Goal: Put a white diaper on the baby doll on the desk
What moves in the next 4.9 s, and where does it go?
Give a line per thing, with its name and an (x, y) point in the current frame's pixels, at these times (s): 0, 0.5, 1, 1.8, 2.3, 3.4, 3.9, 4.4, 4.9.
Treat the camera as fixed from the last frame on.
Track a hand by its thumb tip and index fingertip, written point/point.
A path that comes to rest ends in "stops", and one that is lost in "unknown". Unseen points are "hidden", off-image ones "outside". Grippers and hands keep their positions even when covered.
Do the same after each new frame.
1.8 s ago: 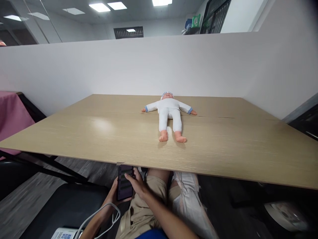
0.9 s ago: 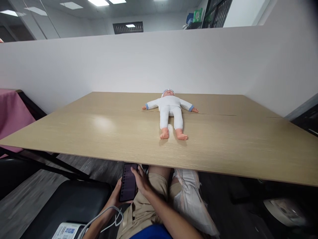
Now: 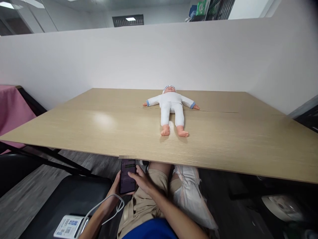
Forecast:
right hand: (128, 172)/(128, 170) (126, 176)/(130, 168) (126, 176)/(131, 167) (127, 174)/(131, 167) (127, 175)/(130, 167) (130, 171)/(133, 164) (130, 178)/(129, 172) (129, 179)/(134, 160) (129, 179)/(133, 160)

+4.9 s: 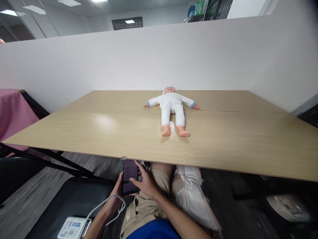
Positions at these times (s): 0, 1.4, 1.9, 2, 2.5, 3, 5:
black smartphone: (130, 177) (131, 177) (131, 177) (131, 177) (131, 177) (131, 177) (108, 183)
left hand: (124, 175)/(127, 169) (125, 174)/(128, 168) (125, 175)/(128, 169) (125, 175)/(128, 169) (126, 175)/(128, 169) (125, 175)/(128, 168) (105, 180)/(106, 179)
right hand: (131, 180)/(135, 161) (131, 182)/(133, 165) (131, 181)/(132, 166) (131, 181)/(132, 166) (131, 180)/(131, 167) (132, 179)/(132, 167) (185, 188)/(184, 180)

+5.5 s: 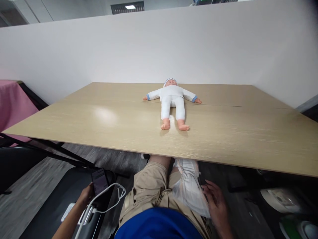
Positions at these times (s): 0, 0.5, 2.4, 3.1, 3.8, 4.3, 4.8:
baby doll in white outfit: (172, 96) (172, 96) (172, 96) (170, 95) (167, 86) (167, 84) (168, 91)
white diaper: (188, 187) (189, 187) (172, 151) (171, 148) (169, 127) (169, 115) (169, 115)
black smartphone: (106, 177) (102, 182) hidden hidden hidden hidden hidden
right hand: (205, 189)/(207, 184) (201, 186)/(203, 188) (166, 151)/(163, 134) (164, 153)/(161, 135) (162, 114)/(160, 107) (171, 101)/(169, 104) (181, 109)/(176, 103)

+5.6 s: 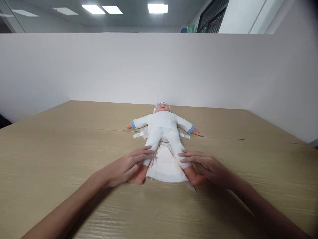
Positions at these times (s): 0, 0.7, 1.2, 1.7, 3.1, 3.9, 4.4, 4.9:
baby doll in white outfit: (163, 127) (160, 130) (162, 139) (163, 143) stops
white diaper: (165, 161) (165, 136) (162, 149) (165, 155) (159, 154) (159, 155) (160, 158) (162, 159)
left hand: (144, 167)/(158, 159) (156, 124)/(155, 124) (154, 131)/(154, 133) (180, 143)/(177, 138) (138, 150)/(134, 150) (146, 130)/(144, 127) (139, 132)/(138, 130) (157, 132)/(157, 128)
right hand: (193, 162)/(180, 162) (174, 124)/(174, 130) (173, 132)/(171, 136) (190, 154)/(197, 156) (151, 138)/(157, 140) (151, 139)/(155, 139) (146, 147)/(145, 151) (154, 138)/(160, 144)

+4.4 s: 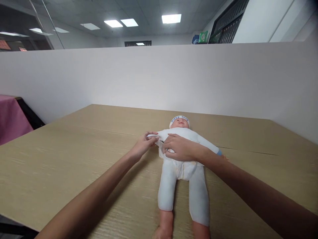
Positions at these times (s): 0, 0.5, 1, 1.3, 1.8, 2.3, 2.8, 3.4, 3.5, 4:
white diaper: (181, 165) (183, 166) (181, 161) (188, 158) (189, 163) (189, 163) (190, 164) (187, 163) (188, 162) (186, 160)
left hand: (161, 138)/(158, 135) (179, 139)/(178, 135) (171, 140)/(170, 138) (188, 172)/(187, 175) (188, 186)/(182, 177) (188, 181)/(182, 180) (188, 183)/(183, 178) (187, 173)/(177, 175) (187, 171)/(177, 173) (165, 148)/(160, 142)
right hand: (167, 152)/(165, 157) (175, 145)/(181, 151) (184, 143)/(184, 141) (192, 179)/(190, 174) (194, 183)/(196, 184) (192, 186)/(193, 178) (189, 185)/(194, 179) (194, 176)/(196, 180) (194, 173)/(197, 179) (214, 154)/(216, 147)

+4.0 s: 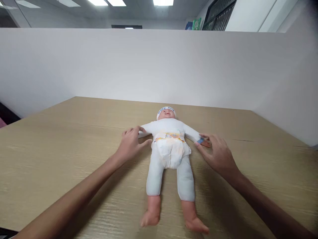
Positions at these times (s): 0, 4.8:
baby doll in white outfit: (168, 139) outside
white diaper: (170, 151) outside
right hand: (196, 143)/(199, 137) outside

